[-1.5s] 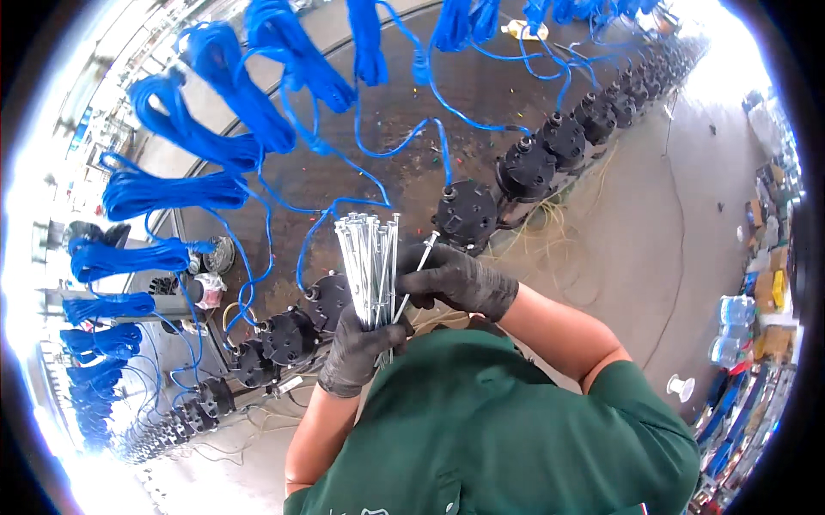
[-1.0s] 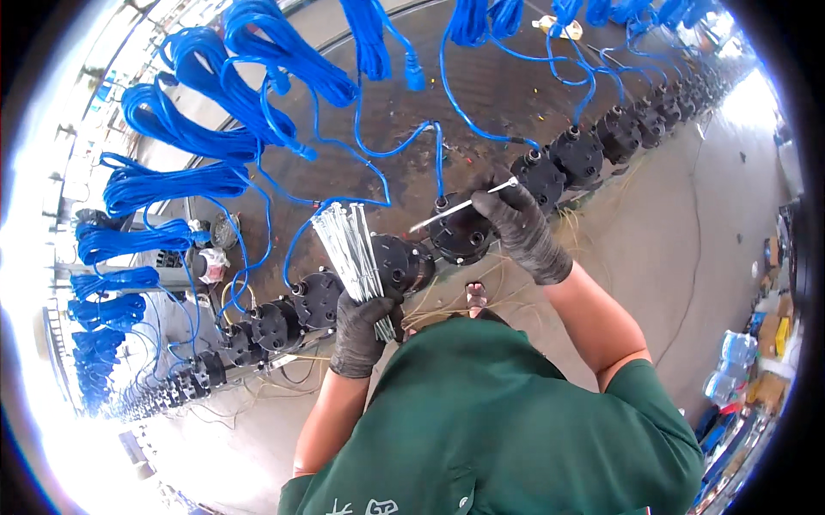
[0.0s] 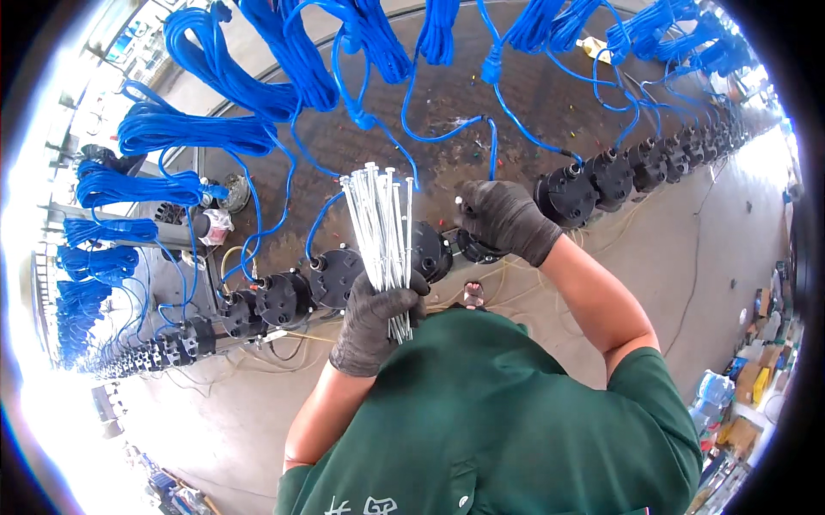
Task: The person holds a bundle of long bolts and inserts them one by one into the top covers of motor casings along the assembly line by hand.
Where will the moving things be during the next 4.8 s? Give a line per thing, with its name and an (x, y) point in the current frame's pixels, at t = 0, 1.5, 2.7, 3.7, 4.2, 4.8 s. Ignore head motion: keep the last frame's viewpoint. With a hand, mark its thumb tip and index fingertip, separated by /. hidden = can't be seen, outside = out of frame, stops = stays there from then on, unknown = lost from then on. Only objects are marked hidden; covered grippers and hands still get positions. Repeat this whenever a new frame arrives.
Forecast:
bundle of long silver bolts: (384, 241) (398, 204) (395, 204) (396, 205) (408, 212) (474, 223)
long silver bolt: hidden (565, 211) (546, 211) hidden hidden hidden
long silver bolt: hidden (574, 214) (555, 207) (511, 175) (498, 186) hidden
left hand: (414, 297)/(417, 280) (420, 248)/(420, 229) (418, 244)/(415, 226) (420, 249)/(420, 229) (429, 259)/(434, 244) (485, 275)/(488, 257)
right hand: (466, 213)/(469, 203) (560, 216)/(566, 206) (554, 223)/(545, 211) (510, 197)/(504, 188) (512, 193)/(512, 176) (491, 216)/(476, 209)

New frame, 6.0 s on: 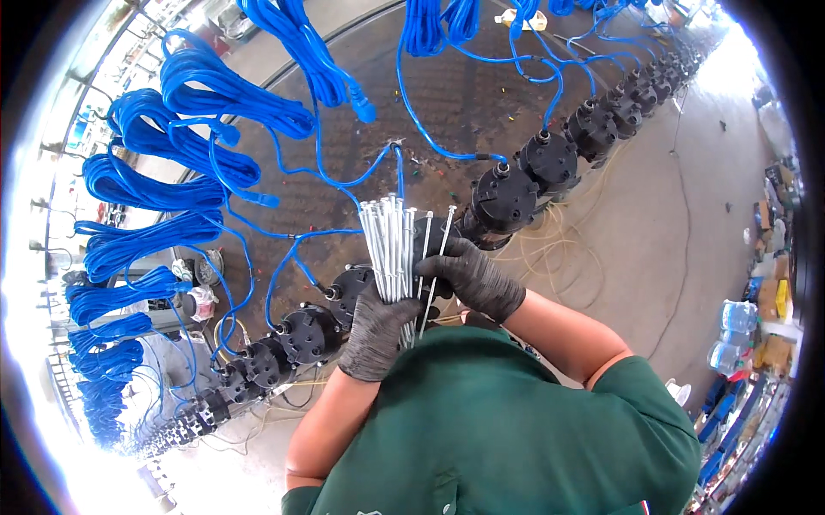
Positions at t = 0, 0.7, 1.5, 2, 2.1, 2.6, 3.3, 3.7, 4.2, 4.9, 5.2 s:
bundle of long silver bolts: (392, 257) (344, 246) (343, 245) (341, 247) (341, 247) (339, 248) (372, 257) (413, 259) (393, 254) (404, 257) (376, 259)
long silver bolt: (423, 261) (517, 217) (496, 212) (488, 226) (488, 226) (488, 226) hidden hidden hidden hidden hidden
long silver bolt: (437, 268) (540, 223) (512, 208) (574, 206) (574, 203) (568, 199) hidden hidden hidden hidden hidden
long silver bolt: hidden hidden hidden hidden hidden hidden hidden (445, 258) (453, 261) (453, 255) (505, 157)
long silver bolt: hidden hidden hidden hidden hidden hidden hidden (439, 258) (448, 259) (442, 255) (417, 248)
left hand: (418, 304)/(419, 278) (374, 276)/(374, 263) (371, 276)/(372, 266) (370, 279)/(374, 269) (370, 278)/(376, 269) (370, 278)/(375, 269) (400, 308)/(405, 285) (441, 314)/(441, 291) (427, 300)/(422, 273) (438, 301)/(425, 275) (419, 297)/(406, 278)
right hand: (422, 268)/(416, 263) (521, 219)/(522, 211) (501, 226)/(507, 219) (567, 207)/(560, 198) (568, 202)/(562, 195) (564, 195)/(561, 192) (539, 258)/(541, 244) (442, 266)/(430, 251) (455, 240)/(448, 240) (451, 235)/(449, 236) (513, 150)/(512, 146)

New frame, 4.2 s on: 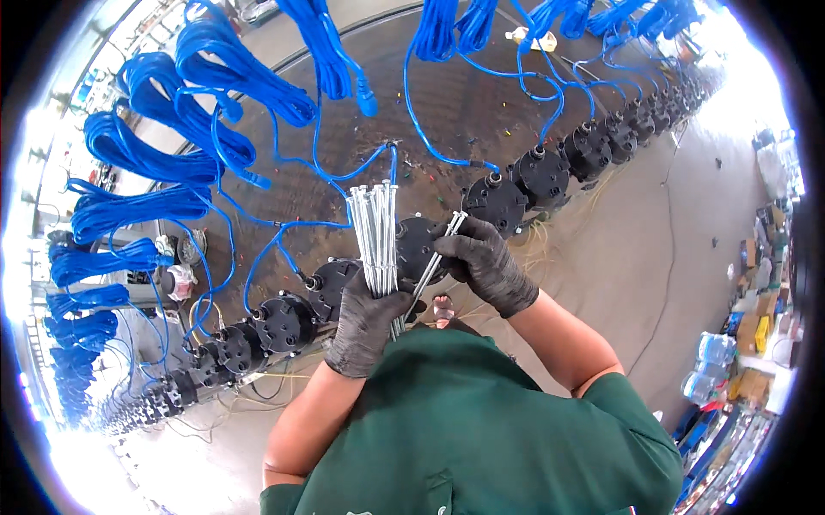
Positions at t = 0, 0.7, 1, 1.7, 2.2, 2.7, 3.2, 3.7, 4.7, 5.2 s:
bundle of long silver bolts: (378, 250) (388, 255) (361, 254) (351, 261) (348, 264) (349, 264) (340, 267) (357, 262) (369, 246) (369, 234)
long silver bolt: (437, 263) (437, 257) (498, 167) (478, 177) (492, 153) (483, 163) hidden hidden hidden hidden
long silver bolt: (432, 260) (426, 256) (402, 246) (389, 250) (385, 252) (388, 252) (381, 254) (405, 255) (537, 156) (531, 154)
left hand: (408, 299)/(404, 272) (418, 301)/(408, 274) (399, 296)/(388, 275) (386, 301)/(378, 280) (386, 302)/(379, 285) (385, 302)/(379, 284) (379, 304)/(370, 274) (396, 308)/(386, 279) (407, 289)/(398, 275) (417, 279)/(397, 263)
right hand: (441, 242)/(434, 241) (437, 237)/(435, 238) (507, 160)/(506, 157) (474, 176)/(482, 172) (485, 166)/(485, 159) (479, 180)/(471, 167) (491, 167)/(491, 148) (466, 186)/(471, 162) (545, 153)/(550, 145) (527, 156)/(533, 149)

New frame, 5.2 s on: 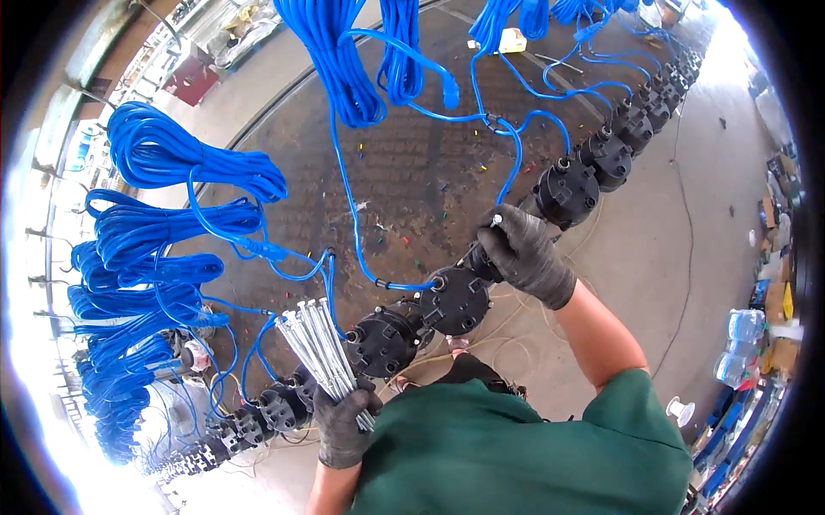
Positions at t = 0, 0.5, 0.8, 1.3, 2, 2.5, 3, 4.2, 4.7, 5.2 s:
bundle of long silver bolts: (321, 355) (341, 346) (365, 341) (369, 340) (364, 341) (345, 353) (347, 353) (370, 348) (360, 360) (360, 387)
long silver bolt: hidden hidden hidden hidden (410, 338) (516, 199) (505, 203) hidden hidden hidden
long silver bolt: hidden hidden hidden hidden (402, 339) (381, 338) (382, 339) (444, 357) (529, 267) (512, 264)
left hand: (367, 397)/(354, 373) (379, 390)/(382, 373) (397, 389)/(397, 363) (400, 386)/(402, 356) (397, 386)/(396, 352) (381, 390)/(380, 363) (383, 391)/(379, 362) (403, 392)/(403, 364) (396, 401)/(391, 376) (389, 427)/(388, 401)
right hand: (483, 235)/(488, 225) (457, 275)/(455, 245) (391, 362)/(372, 330) (398, 374)/(374, 344) (410, 356)/(398, 328) (501, 214)/(507, 203) (489, 221)/(492, 213) (473, 324)/(463, 317) (534, 259)/(537, 251) (507, 274)/(504, 256)

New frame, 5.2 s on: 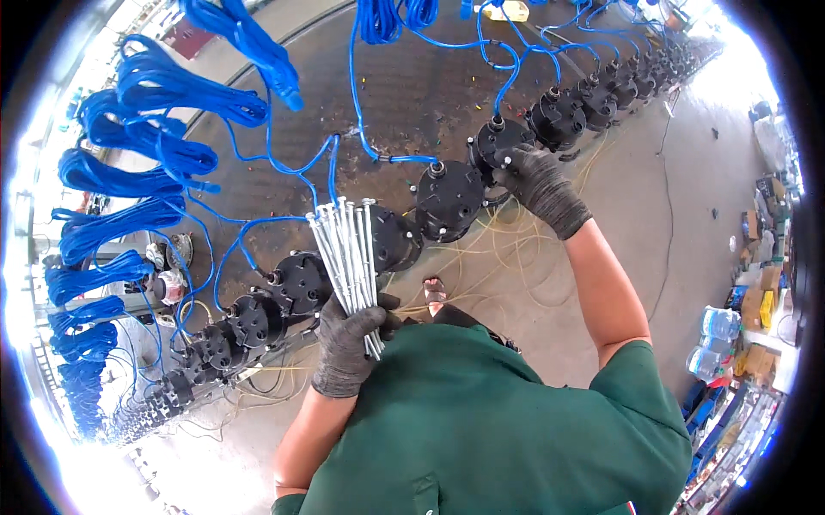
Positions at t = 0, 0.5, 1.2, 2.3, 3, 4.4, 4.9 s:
bundle of long silver bolts: (349, 267) (376, 336) (380, 353) (450, 189) (472, 185) (485, 187) (455, 194)
long silver bolt: hidden hidden (425, 356) (550, 152) hidden hidden hidden
long silver bolt: hidden hidden (433, 354) (561, 149) (533, 92) hidden hidden
long silver bolt: hidden hidden hidden hidden hidden (515, 178) (587, 129)
long silver bolt: hidden hidden hidden hidden hidden (521, 180) (593, 138)
left hand: (378, 313)/(376, 290) (399, 384)/(406, 356) (409, 398)/(411, 370) (491, 204)/(486, 207) (521, 212)/(500, 200) (534, 213)/(509, 195) (497, 216)/(486, 209)
right hand: (500, 174)/(498, 156) (400, 350)/(383, 329) (429, 353)/(424, 346) (556, 157)/(553, 146) (528, 89)/(522, 89) (518, 184)/(502, 186) (586, 126)/(583, 124)

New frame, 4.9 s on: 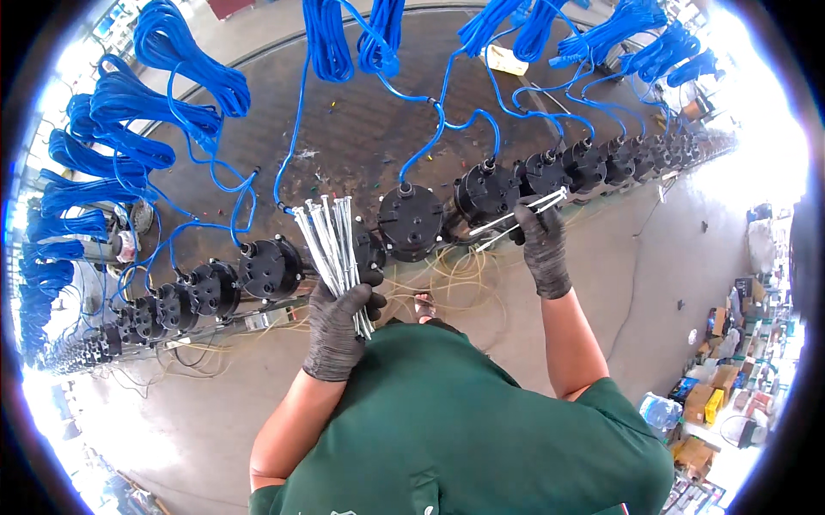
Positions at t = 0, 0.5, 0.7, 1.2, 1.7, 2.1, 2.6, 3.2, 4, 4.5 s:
bundle of long silver bolts: (333, 256) (329, 256) (326, 256) (331, 258) (333, 259) (338, 260) (343, 259) (374, 255) (402, 256) (419, 243)
long silver bolt: (517, 212) (507, 210) (492, 213) hidden hidden hidden hidden hidden hidden hidden
long silver bolt: (521, 224) (512, 217) (502, 213) (514, 222) (499, 155) (487, 154) hidden hidden hidden hidden
long silver bolt: hidden hidden hidden hidden hidden hidden hidden hidden (435, 252) (453, 249)
long silver bolt: hidden hidden hidden hidden hidden hidden hidden hidden (425, 252) (453, 236)
left hand: (364, 288)/(363, 276) (361, 289)/(356, 273) (357, 288)/(355, 272) (356, 286)/(364, 271) (361, 292)/(370, 277) (362, 296)/(370, 274) (361, 301)/(377, 277) (404, 292)/(398, 273) (427, 290)/(420, 269) (446, 280)/(438, 259)
right hand: (516, 210)/(516, 206) (505, 207)/(505, 204) (487, 216)/(490, 208) (511, 216)/(509, 209) (503, 151)/(506, 147) (487, 152)/(493, 148) (471, 170)/(475, 153) (387, 273)/(367, 251) (431, 244)/(416, 244) (454, 243)/(443, 240)

